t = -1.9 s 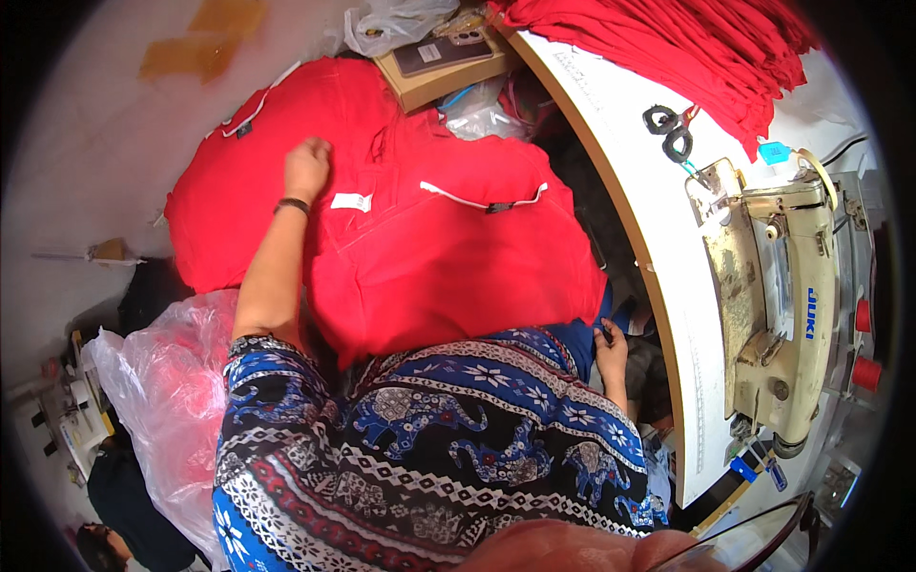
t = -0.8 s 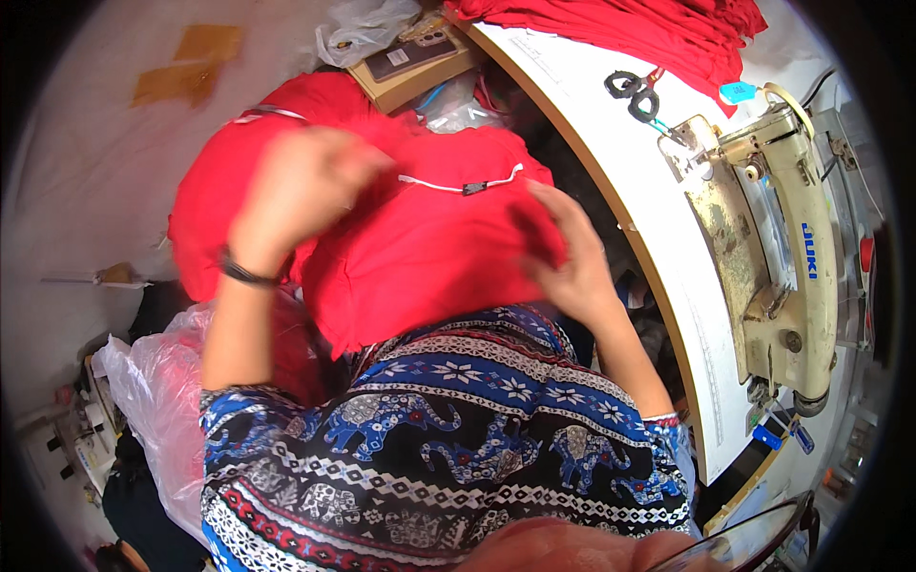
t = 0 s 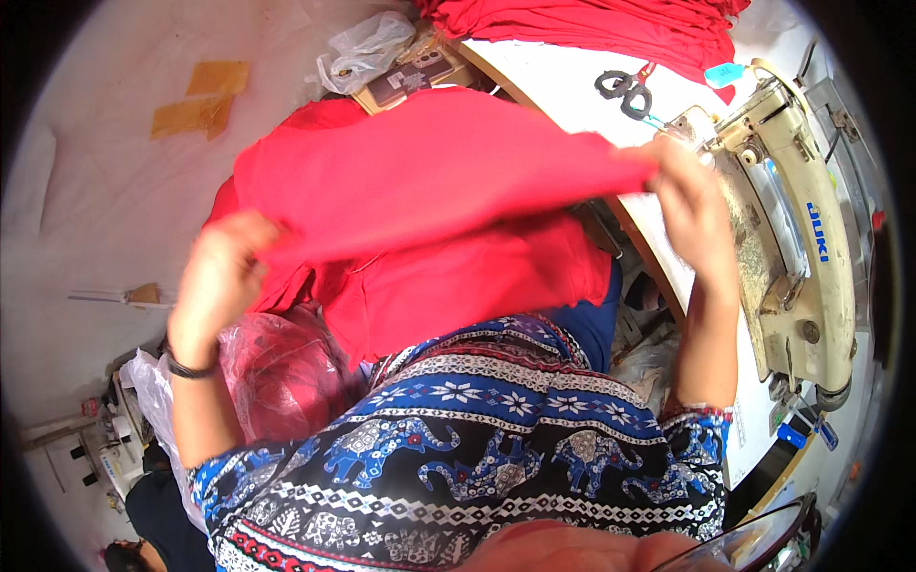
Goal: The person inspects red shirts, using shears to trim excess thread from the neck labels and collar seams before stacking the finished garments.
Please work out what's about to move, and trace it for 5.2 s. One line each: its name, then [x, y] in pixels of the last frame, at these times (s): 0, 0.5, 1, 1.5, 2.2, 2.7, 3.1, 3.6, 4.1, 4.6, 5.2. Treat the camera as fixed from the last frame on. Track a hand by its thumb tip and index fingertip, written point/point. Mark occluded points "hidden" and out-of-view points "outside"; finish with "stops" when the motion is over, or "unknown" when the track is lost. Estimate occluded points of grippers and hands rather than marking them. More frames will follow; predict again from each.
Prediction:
red shirt with white neck tape: [429, 174] [453, 246] [454, 248] [468, 252] [468, 241] [473, 237] [475, 231] [461, 228] [470, 226] [475, 219] [478, 237]
left hand: [256, 265]/[283, 234] [392, 205]/[394, 198] [452, 232]/[439, 220] [461, 259]/[453, 239] [478, 262]/[475, 258] [484, 262]/[494, 255] [476, 262]/[483, 258] [480, 246]/[485, 236] [473, 249]/[473, 240] [477, 240]/[464, 237] [458, 213]/[432, 187]
right hand: [645, 181]/[617, 159] [589, 291]/[582, 274] [480, 238]/[476, 212] [495, 267]/[501, 252] [493, 262]/[490, 253] [497, 265]/[504, 245] [538, 245]/[543, 241] [499, 241]/[497, 226] [499, 250]/[493, 238] [500, 248]/[493, 236] [526, 270]/[531, 260]

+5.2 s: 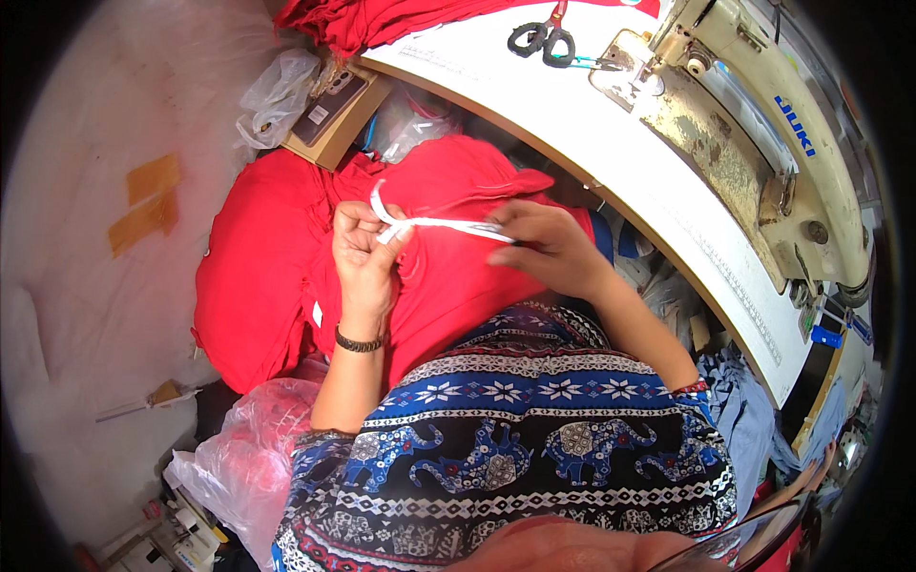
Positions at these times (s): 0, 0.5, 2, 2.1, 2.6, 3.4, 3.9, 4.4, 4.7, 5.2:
black-handled shears: [547, 34] [547, 34] [547, 34] [547, 34] [547, 34] [544, 33] [397, 129] [430, 290] [443, 285] [417, 247]
red shirt with white neck tape: [437, 250] [432, 239] [427, 236] [427, 237] [429, 237] [452, 235] [435, 255] [431, 242] [427, 242] [441, 254]
left hand: [410, 234]/[375, 218] [483, 246]/[461, 233] [485, 244]/[482, 221] [485, 244]/[483, 225] [482, 237]/[473, 222] [529, 46]/[508, 34] [390, 173]/[393, 162] [401, 338]/[395, 315] [417, 324]/[413, 302] [416, 293]/[419, 269]
right hand: [496, 265]/[498, 254] [479, 300]/[478, 225] [501, 247]/[498, 245] [500, 246]/[497, 246] [495, 248]/[493, 246] [495, 250]/[488, 246] [500, 242]/[491, 235] [498, 242]/[490, 240] [497, 246]/[489, 247] [493, 249]/[489, 236]

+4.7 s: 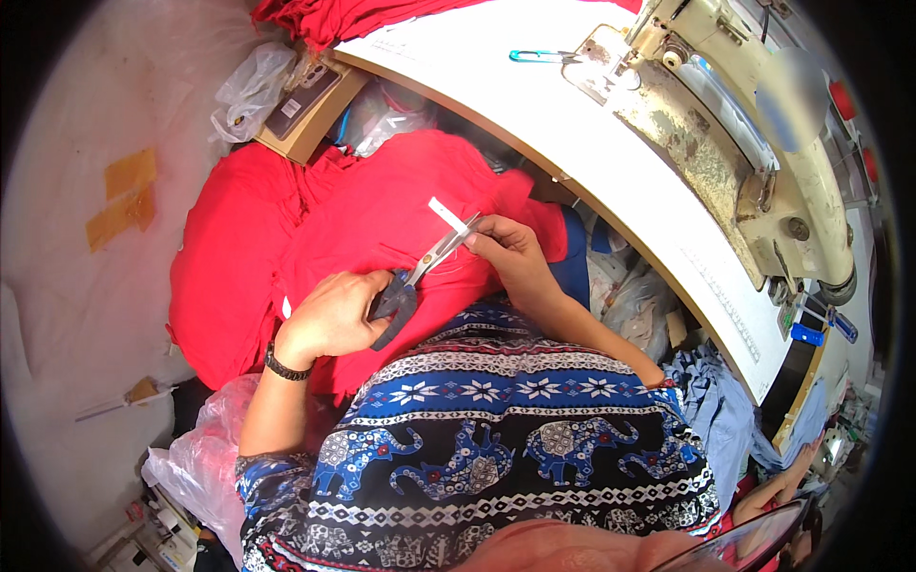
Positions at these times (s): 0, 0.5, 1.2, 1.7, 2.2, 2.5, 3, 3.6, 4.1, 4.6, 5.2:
black-handled shears: [414, 277] [388, 239] [516, 30] [524, 26] stops
red shirt with white neck tape: [401, 236] [415, 248] [456, 207] [429, 205] [411, 244] [411, 244] [411, 244] [411, 244] [411, 244] [411, 244] hidden
red shirt with white neck tape: [232, 257] [232, 257] [232, 257] [232, 257] [232, 257] [232, 257] [232, 257] [225, 237] [367, 225] [311, 164] [414, 241]
left hand: [388, 317]/[385, 295] [386, 285]/[390, 261] [487, 41]/[482, 21] [362, 229]/[347, 216] [408, 292]/[389, 243] [344, 242]/[326, 219] [288, 240]/[283, 221] [207, 193]/[215, 214] [433, 275]/[435, 237] [157, 273]/[162, 218] [356, 198]/[345, 185]
right hand: [469, 240]/[461, 240] [465, 242]/[461, 230] [472, 270]/[493, 253] [495, 195]/[499, 198] [469, 233]/[470, 200] [539, 227]/[548, 202] [581, 246]/[585, 236] [573, 229]/[573, 213] [541, 265]/[529, 248] [581, 122]/[563, 97] [542, 247]/[534, 218]

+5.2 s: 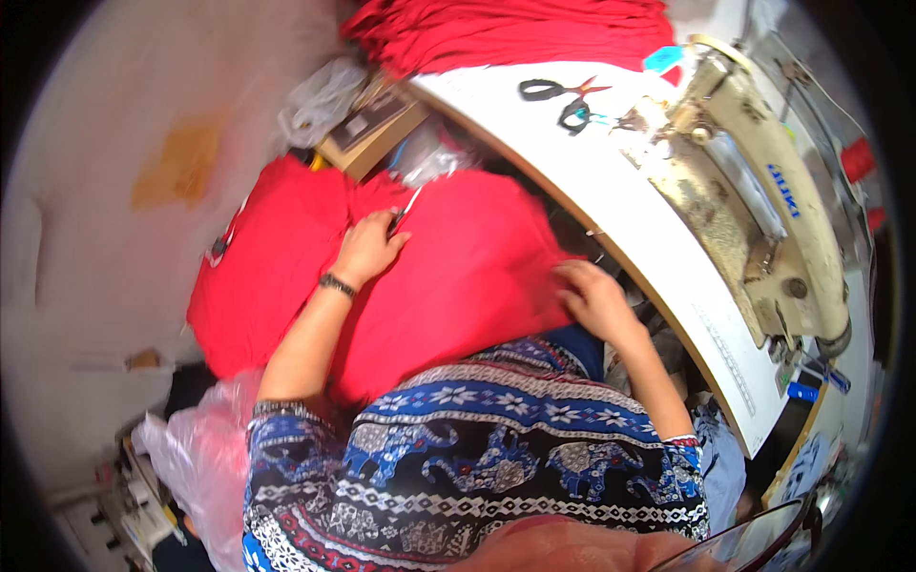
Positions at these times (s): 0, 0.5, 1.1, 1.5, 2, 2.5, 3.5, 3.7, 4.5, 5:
red shirt with white neck tape: [451, 279] [455, 288] [455, 302] [455, 304] [453, 305] [452, 300] [456, 285] stops
left hand: [402, 233]/[393, 219] [414, 280]/[407, 269] [444, 270]/[437, 253] [474, 283]/[470, 270] [478, 273]/[481, 272] [467, 290]/[474, 285] [466, 279]/[461, 272] [459, 267]/[447, 262] [481, 249]/[459, 233] [489, 259]/[469, 237]
right hand: [563, 297]/[559, 270] [503, 263]/[494, 250] [484, 278]/[486, 266] [496, 275]/[500, 270] [488, 284]/[490, 276] [520, 265]/[521, 264] [494, 291]/[484, 275] [492, 288]/[489, 271] [528, 287]/[535, 236] [480, 277]/[485, 243]

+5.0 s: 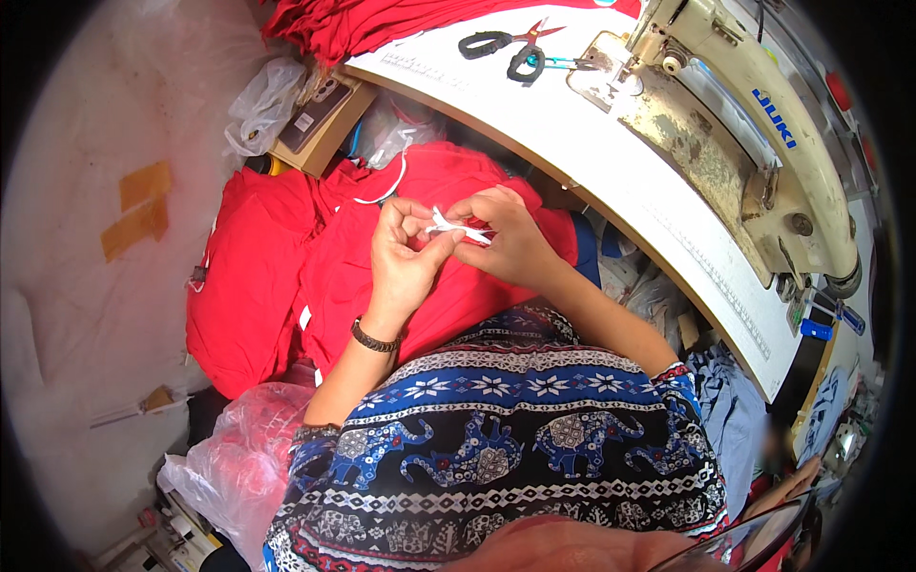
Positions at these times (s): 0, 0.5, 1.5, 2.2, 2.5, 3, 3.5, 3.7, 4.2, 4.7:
black-handled shears: [515, 47] [515, 47] [515, 47] [430, 51] [372, 276] [416, 273] [396, 190] [469, 60] [509, 59] [509, 59]
red shirt with white neck tape: [429, 262] [437, 260] [439, 270] [422, 279] [421, 282] [420, 287] [427, 283] [429, 269] [431, 277] [425, 241]
left hand: [456, 235]/[429, 215] [452, 222]/[434, 201] [457, 123]/[443, 110] [418, 77]/[405, 76] [351, 315]/[357, 294] [396, 316]/[395, 290] [409, 224]/[408, 217] [453, 93]/[433, 88] [412, 293]/[393, 250] [413, 337]/[392, 288]
right hand: [450, 255]/[449, 218] [470, 231]/[467, 232] [476, 227]/[471, 227] [483, 217]/[473, 218] [471, 219]/[464, 220] [466, 232]/[459, 237] [490, 239]/[472, 227] [500, 270]/[479, 243] [507, 213]/[506, 211] [514, 268]/[531, 227]

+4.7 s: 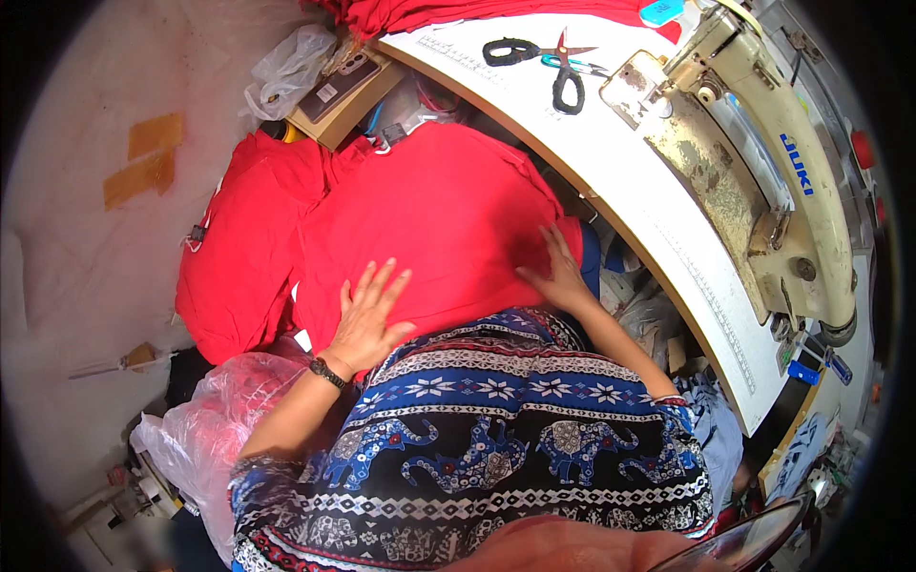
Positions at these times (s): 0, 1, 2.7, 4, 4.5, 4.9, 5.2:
red shirt with white neck tape: [437, 229] [419, 224] hidden outside outside stops
stack of red shirts: hidden [422, 242] hidden outside outside stops
left hand: [411, 323]/[397, 271] [323, 305]/[361, 307] unknown
right hand: [519, 268]/[540, 230] [488, 262]/[485, 234] unknown

